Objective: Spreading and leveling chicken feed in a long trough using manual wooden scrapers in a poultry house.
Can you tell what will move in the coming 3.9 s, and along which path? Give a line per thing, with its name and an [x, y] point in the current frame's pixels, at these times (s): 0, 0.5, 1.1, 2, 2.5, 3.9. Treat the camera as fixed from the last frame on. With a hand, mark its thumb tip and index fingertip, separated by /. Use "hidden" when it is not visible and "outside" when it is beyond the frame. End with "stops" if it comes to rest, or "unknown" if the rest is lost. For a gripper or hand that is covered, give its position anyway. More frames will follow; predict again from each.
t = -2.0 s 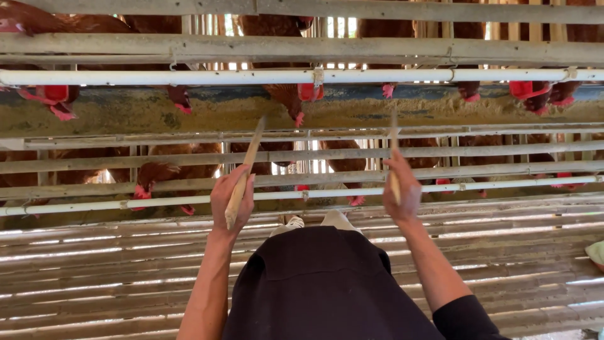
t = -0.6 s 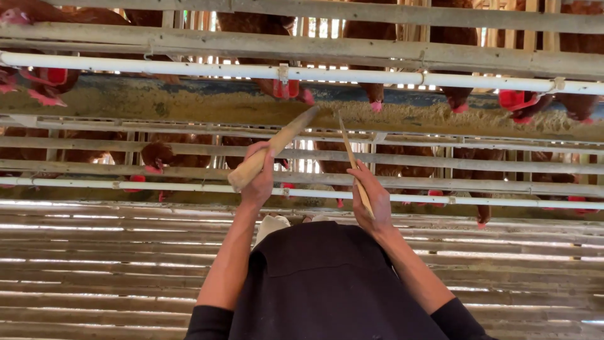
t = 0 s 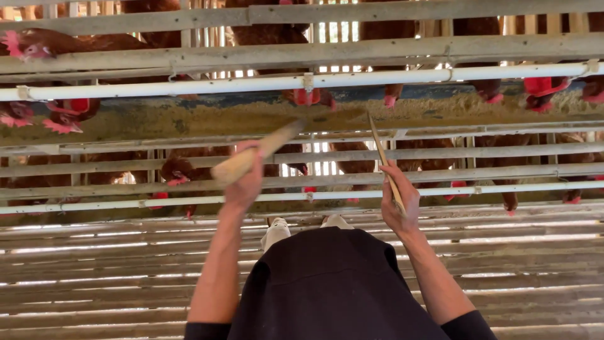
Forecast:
wooden scraper: [259, 153] [191, 160] [134, 185] [125, 174] [148, 170] [110, 165]
wooden scraper: [386, 165] [302, 176] [250, 163] [194, 173] [237, 161] [266, 169]
left hand: [266, 153]/[268, 148] [202, 161]/[201, 154] [141, 184]/[135, 178] [130, 177]/[124, 169] [155, 172]/[149, 164] [121, 165]/[118, 161]
right hand: [389, 177]/[380, 164] [302, 189]/[292, 179] [249, 180]/[238, 169] [197, 185]/[182, 177] [238, 169]/[227, 164] [271, 180]/[260, 174]

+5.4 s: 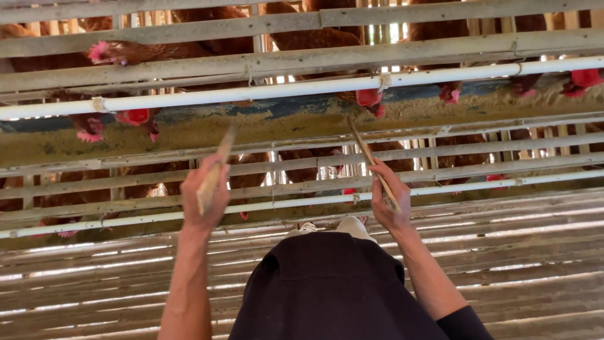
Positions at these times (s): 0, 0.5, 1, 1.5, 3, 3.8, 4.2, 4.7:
wooden scraper: [218, 167] [212, 172] [204, 189] [214, 190] [291, 158] [236, 164] [141, 178] [110, 198]
wooden scraper: [373, 164] [363, 156] [415, 140] [340, 152] [401, 159] [400, 157] [352, 169] [240, 173]
left hand: [232, 167]/[230, 160] [220, 173]/[220, 169] [215, 190]/[208, 184] [223, 193]/[216, 186] [303, 161]/[303, 153] [240, 165]/[237, 157] [150, 178]/[145, 169] [117, 202]/[113, 194]
right hand: [378, 177]/[368, 170] [362, 159]/[351, 158] [415, 139]/[404, 138] [338, 153]/[326, 153] [408, 162]/[399, 159] [412, 164]/[404, 160] [361, 178]/[354, 172] [229, 192]/[223, 185]

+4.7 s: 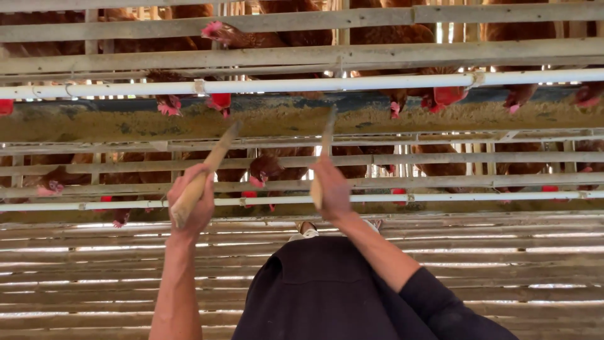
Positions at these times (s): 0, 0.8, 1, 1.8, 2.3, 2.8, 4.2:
wooden scraper: [207, 172] [231, 155] [251, 148] [193, 181] [248, 168] [285, 161] [252, 160]
wooden scraper: [324, 158] [292, 175] [346, 173] [360, 150] [407, 149] [415, 137] [414, 152]
left hand: [212, 176]/[210, 168] [237, 159]/[235, 151] [253, 152]/[254, 147] [201, 190]/[196, 184] [253, 173]/[253, 167] [289, 161]/[291, 154] [257, 163]/[259, 157]
right hand: [311, 176]/[307, 169] [288, 200]/[281, 182] [342, 177]/[332, 170] [356, 153]/[348, 148] [403, 151]/[393, 145] [406, 136]/[398, 133] [423, 153]/[414, 149]

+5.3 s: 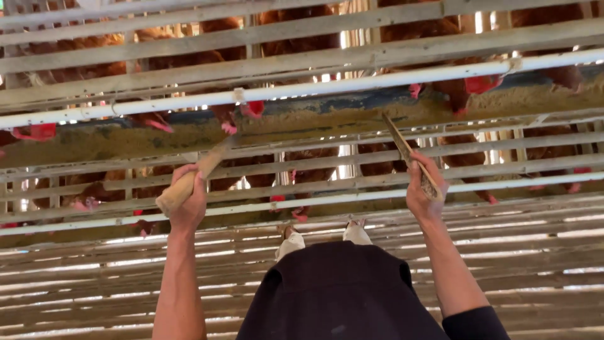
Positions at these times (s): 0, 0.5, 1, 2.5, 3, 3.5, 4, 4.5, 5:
wooden scraper: [197, 174] [177, 187] [171, 191] [166, 183] [165, 197] [203, 181] [190, 176] [136, 187] [161, 189]
wooden scraper: [412, 157] [279, 163] [265, 167] [387, 148] [290, 163] [278, 164] [296, 169] [295, 169] [244, 170]
left hand: [203, 175]/[199, 171] [184, 192]/[180, 185] [176, 197]/[172, 189] [172, 186]/[169, 179] [172, 202]/[165, 195] [211, 185]/[208, 178] [196, 178]/[191, 173] [144, 185]/[141, 180] [170, 189]/[166, 186]
right hand: [419, 161]/[411, 152] [267, 185]/[262, 175] [254, 190]/[249, 181] [387, 146]/[379, 141] [291, 168]/[279, 163] [284, 170]/[273, 165] [301, 176]/[292, 170] [301, 179]/[293, 172] [241, 200]/[230, 184]

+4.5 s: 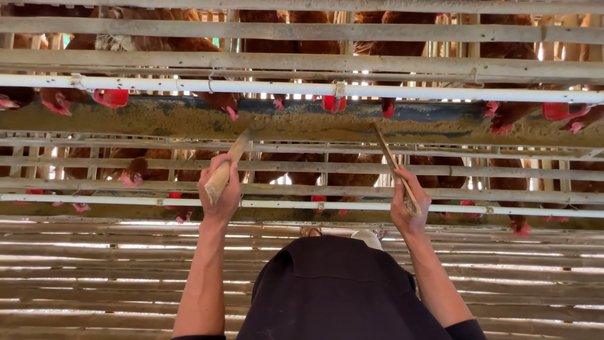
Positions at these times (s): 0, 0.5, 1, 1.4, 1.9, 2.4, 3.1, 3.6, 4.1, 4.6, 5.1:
wooden scraper: [229, 164] [245, 170] [252, 175] [266, 159] [264, 165] [300, 159] [288, 165] [220, 169] [189, 171] [247, 184] [274, 187]
wooden scraper: [395, 168] [324, 163] [292, 168] [348, 180] [400, 171] [398, 157] [348, 153] [411, 172] [403, 167] [346, 168] [365, 169]
left hand: [236, 163]/[235, 158] [253, 172]/[251, 168] [259, 179]/[254, 170] [272, 164]/[270, 159] [268, 166]/[266, 160] [309, 159]/[311, 156] [297, 167]/[297, 163] [228, 168]/[226, 166] [196, 170]/[192, 164] [254, 188]/[248, 181] [280, 194]/[275, 187]
right hand: [400, 179]/[392, 171] [313, 193]/[310, 175] [294, 194]/[284, 180] [352, 194]/[341, 188] [400, 182]/[390, 175] [399, 154]/[388, 154] [346, 153]/[337, 150] [419, 174]/[412, 167] [402, 171]/[395, 164] [345, 183]/[334, 173] [361, 178]/[355, 173]

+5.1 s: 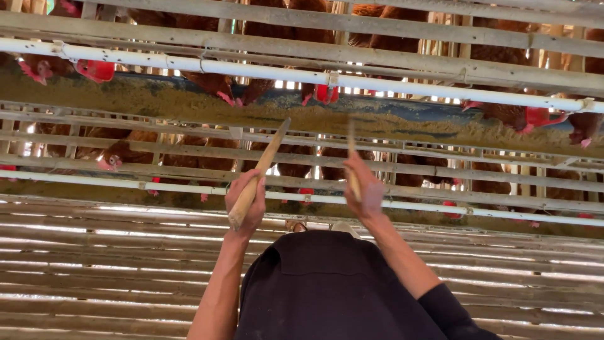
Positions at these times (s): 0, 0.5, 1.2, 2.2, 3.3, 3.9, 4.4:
wooden scraper: [260, 173] [320, 166] [315, 176] [346, 176] [314, 168] [227, 158] [209, 159]
wooden scraper: [352, 161] [420, 171] [466, 168] [501, 176] [361, 163] [289, 153] [266, 155]
left hand: [266, 180]/[261, 172] [322, 171]/[321, 165] [321, 180]/[318, 174] [351, 181]/[350, 176] [322, 176]/[319, 170] [235, 165]/[232, 160] [217, 166]/[214, 160]
right hand: [347, 169]/[341, 164] [422, 178]/[415, 171] [460, 183]/[460, 169] [497, 183]/[492, 175] [360, 183]/[352, 170] [287, 180]/[278, 158] [263, 175]/[254, 164]

